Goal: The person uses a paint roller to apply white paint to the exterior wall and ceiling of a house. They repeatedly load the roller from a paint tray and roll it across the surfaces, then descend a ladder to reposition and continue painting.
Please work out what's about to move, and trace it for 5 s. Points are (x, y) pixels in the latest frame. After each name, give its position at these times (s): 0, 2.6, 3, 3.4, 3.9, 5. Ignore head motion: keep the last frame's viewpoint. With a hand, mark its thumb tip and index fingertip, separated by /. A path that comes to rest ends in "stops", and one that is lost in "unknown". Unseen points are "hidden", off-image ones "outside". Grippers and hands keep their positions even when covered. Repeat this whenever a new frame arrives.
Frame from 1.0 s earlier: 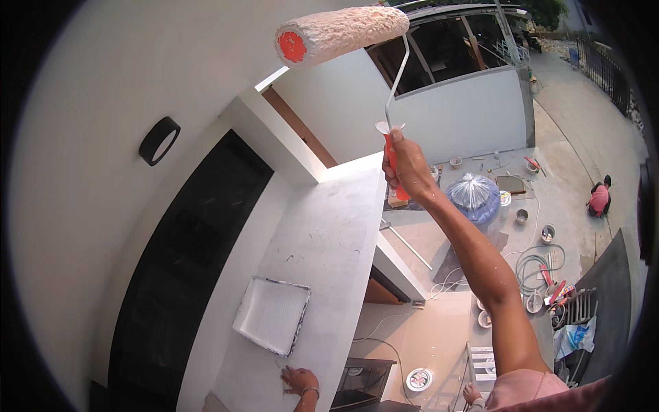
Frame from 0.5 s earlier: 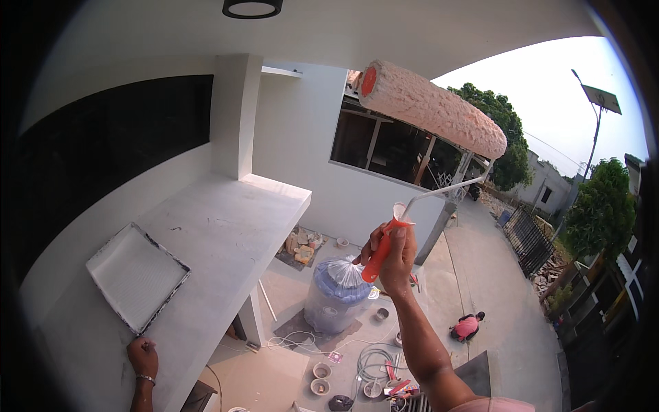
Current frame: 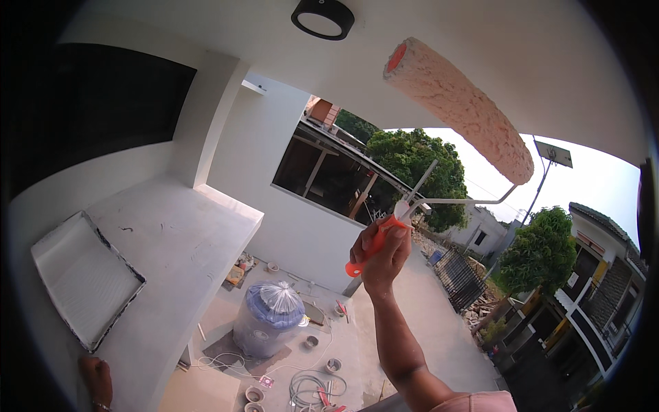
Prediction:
paint roller with orange handle: (463, 106) (434, 81) (398, 88) (387, 91) (406, 84) (437, 77)
right hand: (404, 226)/(378, 224) (385, 173)/(364, 184) (369, 167)/(352, 178) (365, 164)/(348, 179) (377, 176)/(355, 188) (394, 191)/(368, 202)

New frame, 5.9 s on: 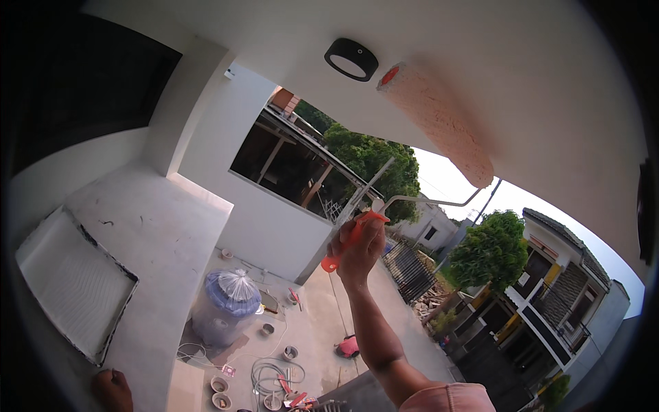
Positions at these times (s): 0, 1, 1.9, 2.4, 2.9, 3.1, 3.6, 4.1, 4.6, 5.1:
paint roller with orange handle: (438, 122) (517, 103) (495, 98) (503, 110) (443, 118) (457, 118) (545, 164) (474, 124) (432, 120) (403, 118)
left hand: (110, 368)/(110, 378) (113, 359)/(110, 371) (113, 359)/(109, 368) (107, 355)/(105, 369) (107, 353)/(106, 369) (106, 352)/(105, 369) (107, 356)/(106, 372) (107, 363)/(108, 380) (111, 365)/(107, 379) (100, 365)/(102, 384)
right hand: (377, 216)/(356, 222) (414, 241)/(386, 238) (403, 239)/(375, 240) (411, 236)/(385, 236) (381, 216)/(363, 224) (390, 224)/(368, 233) (423, 247)/(400, 243) (394, 206)/(374, 203) (371, 181)/(354, 184) (356, 170)/(339, 176)

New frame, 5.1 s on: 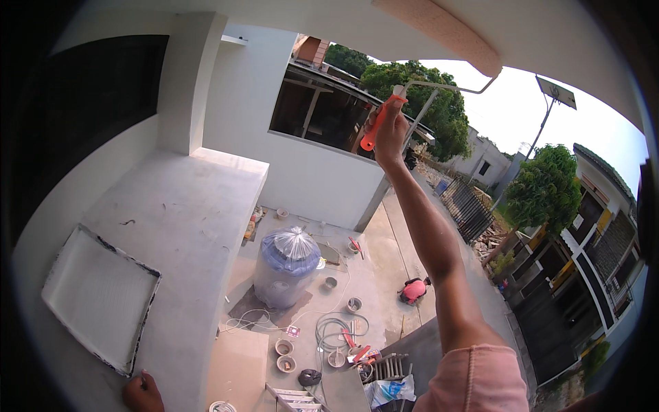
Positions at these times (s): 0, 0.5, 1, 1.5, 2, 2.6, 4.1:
paint roller with orange handle: (443, 29) (404, 37) (393, 42) (414, 36) (404, 40) (425, 35) (419, 44)
left hand: (140, 371)/(144, 389) (138, 370)/(142, 389) (137, 367)/(142, 384) (136, 366)/(140, 381) (135, 367)/(139, 380) (130, 365)/(136, 378) (126, 369)/(98, 365)
right hand: (398, 100)/(378, 111) (384, 97)/(368, 118) (376, 84)/(366, 106) (394, 91)/(377, 116) (386, 84)/(373, 107) (396, 97)/(377, 124) (397, 108)/(381, 125)

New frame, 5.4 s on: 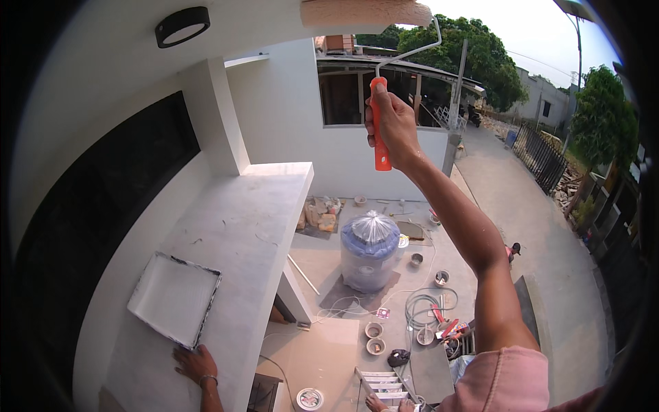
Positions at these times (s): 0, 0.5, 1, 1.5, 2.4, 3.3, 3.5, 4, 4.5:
paint roller with orange handle: (366, 12) (437, 17) (326, 39) (282, 32) (290, 24) (272, 28) (264, 26) (252, 24) (242, 40)
right hand: (378, 83)/(369, 107) (395, 102)/(377, 123) (343, 116)/(338, 135) (296, 112)/(294, 132) (286, 84)/(287, 104) (282, 82)/(282, 106) (277, 91)/(275, 115) (270, 101)/(267, 128) (269, 98)/(267, 123)

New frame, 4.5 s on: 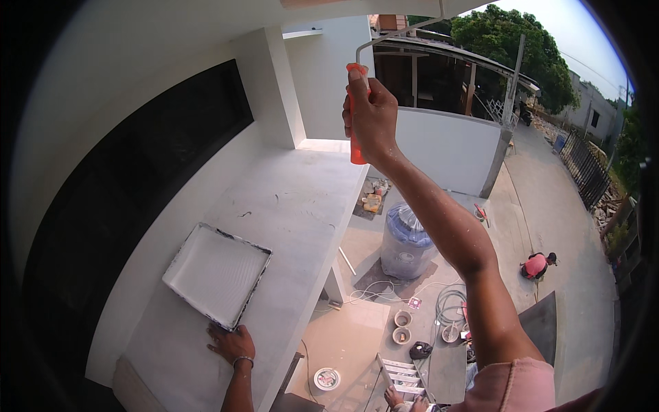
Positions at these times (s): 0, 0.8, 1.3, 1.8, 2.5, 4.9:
paint roller with orange handle: (324, 2) outside (358, 2) (350, 27) (224, 232) (223, 260)
left hand: (238, 329)/(213, 325) (234, 328)/(213, 325) (233, 327)/(212, 325) (237, 328)/(213, 325) (242, 327)/(216, 322) (244, 316)/(221, 315)
right hand: (355, 70)/(349, 97) (360, 55)/(355, 75) (356, 51)/(352, 72) (353, 108)/(352, 132) (273, 275)/(287, 283) (411, 311)/(409, 312)

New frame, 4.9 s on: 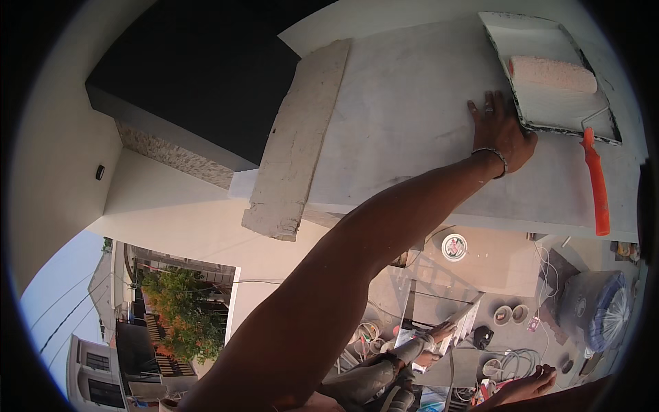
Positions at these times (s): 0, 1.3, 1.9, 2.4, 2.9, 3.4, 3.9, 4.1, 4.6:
paint roller with orange handle: (553, 75) (553, 75) (553, 75) (553, 75) (577, 74) (593, 83) (608, 90) (609, 86) (614, 89)
paint tray with white paint: (551, 82) (551, 82) (551, 82) (573, 90) (587, 98) (599, 99) (610, 101) (611, 96) (614, 92)
left hand: (527, 133)/(506, 102) (495, 64)/(489, 58) (489, 57)/(490, 51) (502, 60)/(495, 54) (538, 87)/(534, 71) (562, 92)/(560, 85) (582, 97)/(579, 88) (583, 90)/(580, 83) (568, 96)/(562, 76)
right hand: (557, 370)/(554, 364) (393, 383)/(389, 380) (389, 382)/(386, 379) (397, 391)/(393, 387) (396, 390)/(393, 387) (385, 380)/(383, 374) (376, 375)/(376, 367) (369, 371)/(369, 363) (368, 358)/(368, 351)

